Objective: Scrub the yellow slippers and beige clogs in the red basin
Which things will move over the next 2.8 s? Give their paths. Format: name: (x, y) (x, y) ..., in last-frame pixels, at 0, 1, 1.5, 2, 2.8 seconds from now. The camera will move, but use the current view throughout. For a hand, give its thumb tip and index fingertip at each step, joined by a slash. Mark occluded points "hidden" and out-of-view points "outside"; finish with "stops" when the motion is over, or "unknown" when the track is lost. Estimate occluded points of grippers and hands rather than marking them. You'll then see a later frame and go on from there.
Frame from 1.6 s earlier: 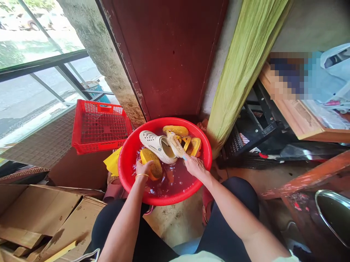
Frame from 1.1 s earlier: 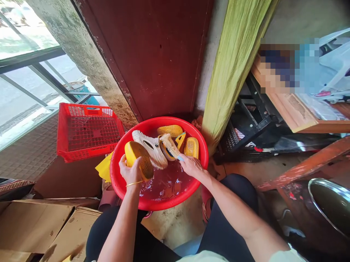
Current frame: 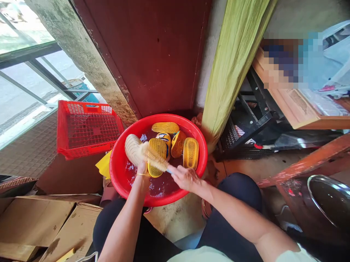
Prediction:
scrub brush with blue handle: (157, 160) (173, 150) (175, 147) (178, 143) (156, 155)
large yellow slipper with green decoration: (156, 157) (166, 164) (166, 160) (167, 160) hidden
left hand: (151, 152)/(156, 153) (166, 159)/(167, 164) (164, 156)/(170, 156) (165, 157)/(169, 163) unknown
right hand: (173, 177)/(167, 167) (180, 166)/(176, 161) (184, 161)/(180, 156) (185, 157)/(182, 150) (175, 169)/(170, 160)

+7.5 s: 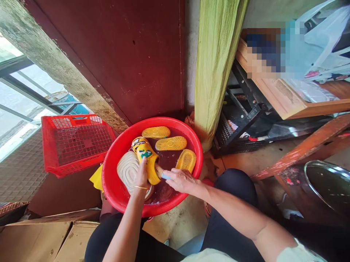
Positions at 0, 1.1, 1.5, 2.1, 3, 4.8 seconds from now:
scrub brush with blue handle: (161, 172) (176, 154) (183, 141) (185, 142) (178, 162) (160, 169)
large yellow slipper with green decoration: (148, 162) (154, 158) (157, 167) (161, 179) stops
yellow slipper with teal trim: (171, 143) (171, 143) (171, 143) (178, 137) (142, 183) hidden
left hand: (146, 158)/(154, 157) (161, 163)/(151, 158) unknown
right hand: (168, 182)/(165, 177) (190, 166)/(185, 164) (190, 153)/(186, 150) (192, 153)/(189, 151) (189, 178)/(184, 170) (164, 177)/(163, 176)

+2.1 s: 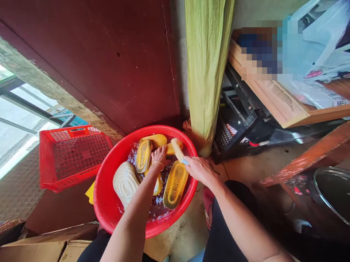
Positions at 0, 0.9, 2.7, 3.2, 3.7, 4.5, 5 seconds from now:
scrub brush with blue handle: (179, 153) (172, 175) (153, 184) (150, 192) (173, 161) (174, 143) (159, 161)
yellow slipper with teal trim: (171, 148) (119, 215) hidden hidden (126, 196) (152, 176) (152, 176)
yellow slipper with white-edged sole: (176, 184) (176, 184) (176, 184) (176, 184) (176, 184) (179, 167) (147, 165)
left hand: (169, 160)/(165, 147) (143, 191)/(139, 181) unknown
right hand: (187, 165)/(184, 162) (185, 193)/(179, 183) (157, 194)/(157, 191) (160, 208)/(156, 202) (186, 175)/(183, 167) (183, 158)/(180, 152) (172, 175)/(167, 169)

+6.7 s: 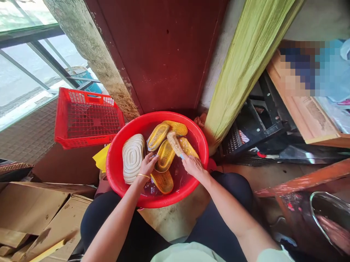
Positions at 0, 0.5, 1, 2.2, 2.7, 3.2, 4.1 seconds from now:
scrub brush with blue handle: (176, 146) (168, 147) (172, 148) (184, 137) (152, 167) (171, 143) (156, 166)
yellow slipper with white-edged sole: (166, 155) (165, 159) (162, 158) (168, 154) (151, 147) (154, 146) (146, 144)
left hand: (159, 157)/(156, 153) (158, 158)/(157, 156) (157, 155)/(155, 152) (164, 167)/(157, 148) (143, 152)/(142, 147) (150, 152)/(155, 151) (147, 152)/(147, 148)
right hand: (183, 163)/(181, 156) (176, 163)/(174, 157) (179, 163)/(177, 157) (186, 149)/(185, 144) (166, 187)/(160, 174) (179, 160)/(176, 152) (168, 183)/(162, 174)

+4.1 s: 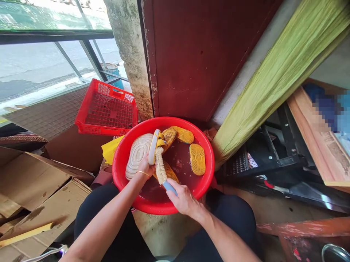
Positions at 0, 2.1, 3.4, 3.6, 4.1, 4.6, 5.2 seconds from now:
scrub brush with blue handle: (161, 170) (204, 151) (190, 163) stops
yellow slipper with white-edged sole: (156, 146) (161, 157) (165, 164) (165, 164) (166, 165) (165, 165) (168, 168)
left hand: (155, 153)/(156, 150) (161, 156)/(156, 147) (161, 165)/(163, 153) (161, 165)/(164, 153) (161, 165)/(163, 154) (161, 166)/(163, 155) (166, 164)/(169, 153)
right hand: (170, 191)/(166, 179) (207, 168)/(205, 161) (198, 178)/(194, 172) (198, 178)/(193, 171) unknown

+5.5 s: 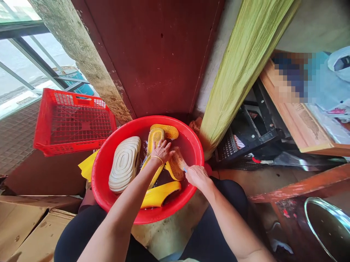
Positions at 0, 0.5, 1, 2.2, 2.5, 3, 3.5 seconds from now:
scrub brush with blue handle: (180, 160) (178, 160) (178, 159) (154, 161) (162, 155) (158, 150) (164, 167)
yellow slipper with teal insole: (167, 132) (167, 132) (164, 127) (142, 181) (154, 169) (153, 171) (147, 172)
left hand: (172, 152)/(170, 144) (164, 152)/(160, 150) (161, 136)/(163, 128) (149, 168)/(145, 154) (153, 169)/(150, 155) (150, 166)/(149, 159) (146, 165)/(143, 160)
right hand: (188, 172)/(186, 170) (188, 174)/(185, 170) (189, 174)/(185, 170) (168, 180)/(161, 171) (171, 173)/(165, 165) (168, 170)/(163, 163) (177, 186)/(166, 179)

